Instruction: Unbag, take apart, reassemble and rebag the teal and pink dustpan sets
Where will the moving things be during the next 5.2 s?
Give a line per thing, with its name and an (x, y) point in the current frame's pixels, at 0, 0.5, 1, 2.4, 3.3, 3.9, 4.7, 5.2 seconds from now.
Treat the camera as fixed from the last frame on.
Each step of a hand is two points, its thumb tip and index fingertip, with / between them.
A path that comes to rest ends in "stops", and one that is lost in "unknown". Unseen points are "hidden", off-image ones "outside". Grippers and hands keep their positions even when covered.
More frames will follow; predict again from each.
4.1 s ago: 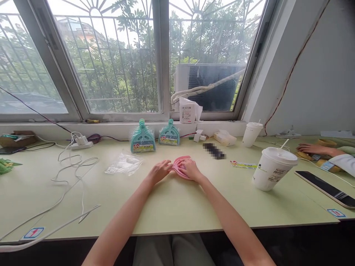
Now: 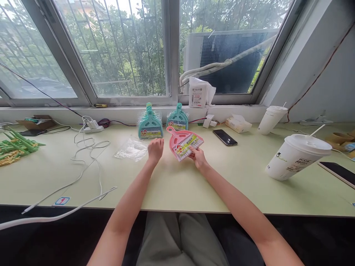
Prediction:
clear plastic bag: (132, 150) (132, 148) (130, 151) (138, 140) (154, 144) (161, 140) (177, 129) (183, 136)
left hand: (164, 139)/(165, 142) (147, 150)/(147, 139) (153, 147)/(142, 136) (145, 144)/(149, 140) (161, 148)/(167, 140) (168, 147)/(173, 140) (159, 133)/(166, 131) (171, 137)/(174, 132)

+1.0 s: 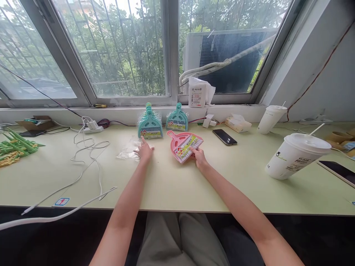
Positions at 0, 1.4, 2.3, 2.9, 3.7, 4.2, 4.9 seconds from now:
pink dustpan: (185, 146) (185, 145) (187, 147) (183, 149) (184, 139) (184, 138) (188, 135)
pink hand brush with white bristles: (185, 146) (186, 145) (187, 148) (183, 149) (185, 140) (185, 140) (188, 138)
clear plastic bag: (130, 151) (137, 140) (154, 144) (160, 140) (177, 128) (182, 135) (186, 134)
left hand: (153, 147)/(141, 137) (144, 145)/(149, 140) (160, 148)/(167, 140) (167, 147)/(173, 140) (159, 133)/(166, 131) (171, 137)/(173, 132) (183, 147)/(174, 134)
right hand: (189, 147)/(189, 147) (190, 147)/(190, 146) (193, 147)/(192, 146) (188, 149)/(187, 148) (191, 143)/(190, 142) (190, 144)/(190, 141) (192, 142)/(193, 140)

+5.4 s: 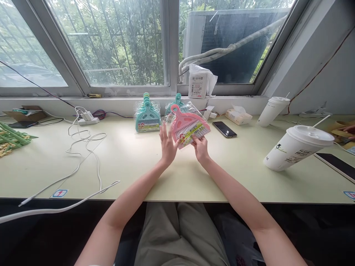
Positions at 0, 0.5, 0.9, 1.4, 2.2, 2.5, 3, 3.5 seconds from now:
pink dustpan: (189, 127) (191, 126) (188, 126) (187, 127) (174, 130) (177, 134) (181, 137) (185, 130)
pink hand brush with white bristles: (189, 129) (191, 127) (188, 128) (188, 128) (175, 131) (177, 134) (181, 138) (185, 132)
colorful paper label strip: (191, 134) (192, 133) (191, 133) (190, 133) (176, 133) (178, 137) (182, 142) (185, 137)
clear plastic bag: (187, 125) (189, 124) (188, 125) (187, 126) (173, 130) (176, 134) (181, 137) (185, 130)
left hand: (182, 138)/(174, 125) (188, 142)/(186, 139) (180, 133)/(179, 128) (181, 138)/(181, 133) (167, 135)/(167, 130) (169, 139)/(171, 135) (176, 144)/(176, 141) (174, 139)/(174, 137)
right hand: (193, 135)/(195, 133) (194, 134)/(196, 132) (193, 134)/(194, 131) (193, 135)/(193, 132) (200, 138)/(194, 130) (194, 137)/(193, 138) (195, 139)/(195, 134) (198, 137)/(198, 130)

